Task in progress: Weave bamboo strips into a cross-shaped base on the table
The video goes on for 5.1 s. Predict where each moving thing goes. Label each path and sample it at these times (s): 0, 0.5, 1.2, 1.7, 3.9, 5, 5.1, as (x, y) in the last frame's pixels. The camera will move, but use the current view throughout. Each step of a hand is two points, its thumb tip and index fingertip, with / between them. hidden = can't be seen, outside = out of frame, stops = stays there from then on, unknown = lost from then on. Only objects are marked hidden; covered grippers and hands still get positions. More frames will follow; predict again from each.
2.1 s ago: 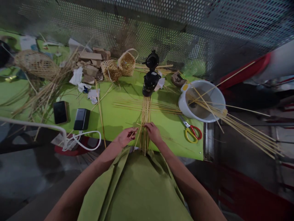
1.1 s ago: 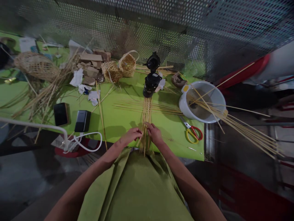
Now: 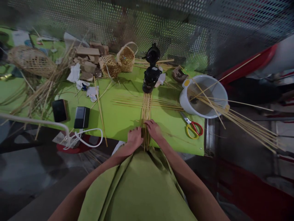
thin bamboo strip: (157, 130) (158, 130) (158, 130) (158, 130) (156, 127) (145, 124) (144, 122)
left hand: (140, 136)/(141, 131) (138, 135)/(138, 133) (138, 143)/(140, 142) (140, 146)/(141, 149) (136, 120)/(138, 124) (128, 118)/(128, 119) (125, 116)/(125, 117)
right hand: (148, 125)/(143, 124) (148, 125)/(143, 123) (148, 125)/(143, 124) (148, 125)/(143, 123) (148, 125)/(143, 124) (165, 129)/(163, 129) (162, 126)/(160, 126)

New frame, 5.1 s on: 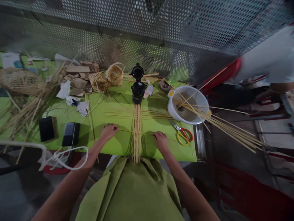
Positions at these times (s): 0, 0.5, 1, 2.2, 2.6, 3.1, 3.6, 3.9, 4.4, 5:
thin bamboo strip: (137, 133) (136, 130) (137, 131) (136, 129) (137, 127) (137, 125) (137, 124) stops
left hand: (118, 128)/(117, 130) (122, 129)/(123, 128) (131, 132)/(132, 132) (130, 129)/(132, 129) (130, 129)/(134, 127) (130, 127)/(135, 125) (131, 127)/(134, 125) (131, 126)/(133, 126) (131, 123)/(134, 122) (131, 122)/(135, 121)
right hand: (155, 135)/(153, 136) (147, 132)/(146, 132) (143, 133)/(142, 133) (142, 131)/(141, 131) (143, 130)/(142, 131) (143, 128)/(142, 129) (142, 127)/(138, 122) (142, 127)/(138, 124) (142, 125)/(139, 123) (143, 123)/(141, 124)

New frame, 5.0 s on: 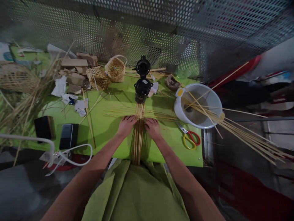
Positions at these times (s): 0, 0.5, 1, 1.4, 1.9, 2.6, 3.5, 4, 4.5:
left hand: (134, 123)/(138, 121) (133, 122)/(138, 122) (135, 122)/(138, 121) (136, 122)/(138, 123) (131, 123)/(134, 118) (50, 131)/(29, 131) (50, 130)/(26, 133) (112, 127)/(110, 115) (131, 133)/(132, 123)
right hand: (146, 124)/(144, 125) (146, 124)/(143, 125) (144, 121)/(142, 122) (144, 122)/(142, 123) (142, 123)/(141, 118) stops

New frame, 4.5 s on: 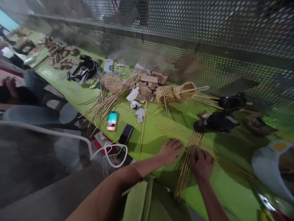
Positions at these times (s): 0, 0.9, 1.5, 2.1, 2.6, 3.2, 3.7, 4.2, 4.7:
thin bamboo strip: (190, 151) (193, 147) (194, 145) stops
left hand: (179, 157)/(183, 146) (183, 148)/(192, 144) (184, 145)/(191, 144) (182, 147)/(191, 142) (183, 144)/(189, 143) (184, 143)/(189, 145) (187, 145)/(195, 142) (189, 146)/(192, 147) (191, 147)/(193, 148)
right hand: (193, 153)/(196, 147) (200, 156)/(197, 149) (200, 153)/(197, 152) (200, 152)/(197, 148) (197, 150)/(193, 149) (194, 151)/(192, 150) (203, 153)/(199, 148) (201, 152)/(198, 151) (199, 153)/(195, 151)

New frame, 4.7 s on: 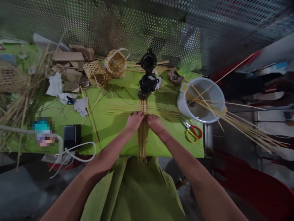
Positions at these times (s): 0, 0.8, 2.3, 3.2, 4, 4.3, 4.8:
left hand: (141, 118)/(143, 118) (141, 118)/(144, 117) (135, 113)/(139, 112) (135, 115)/(141, 112) (136, 116)/(140, 115) (135, 116)/(141, 113) (136, 117)/(140, 116)
right hand: (148, 119)/(146, 119) (150, 118)/(148, 118) (149, 113)/(148, 114) (149, 115)/(148, 116) (147, 116)/(147, 117) (149, 116)/(147, 114) (150, 116)/(148, 116)

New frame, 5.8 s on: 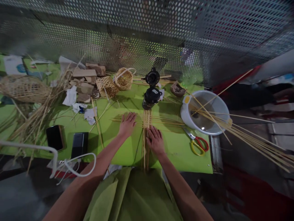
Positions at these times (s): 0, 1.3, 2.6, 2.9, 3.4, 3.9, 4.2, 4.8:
thin bamboo strip: hidden hidden (215, 117) (202, 133) (158, 126) (142, 134) (138, 133) (214, 104)
left hand: (135, 122)/(137, 115) (136, 134)/(137, 124) (141, 146)/(149, 139) (148, 142)/(152, 134) (165, 146)/(164, 141) (147, 137)/(143, 134) (146, 141)/(141, 135) (154, 141)/(150, 132)
right hand: (148, 137)/(148, 129) (148, 137)/(147, 128) (216, 120)/(211, 123) (203, 136)/(198, 134) (165, 157)/(162, 155) unknown

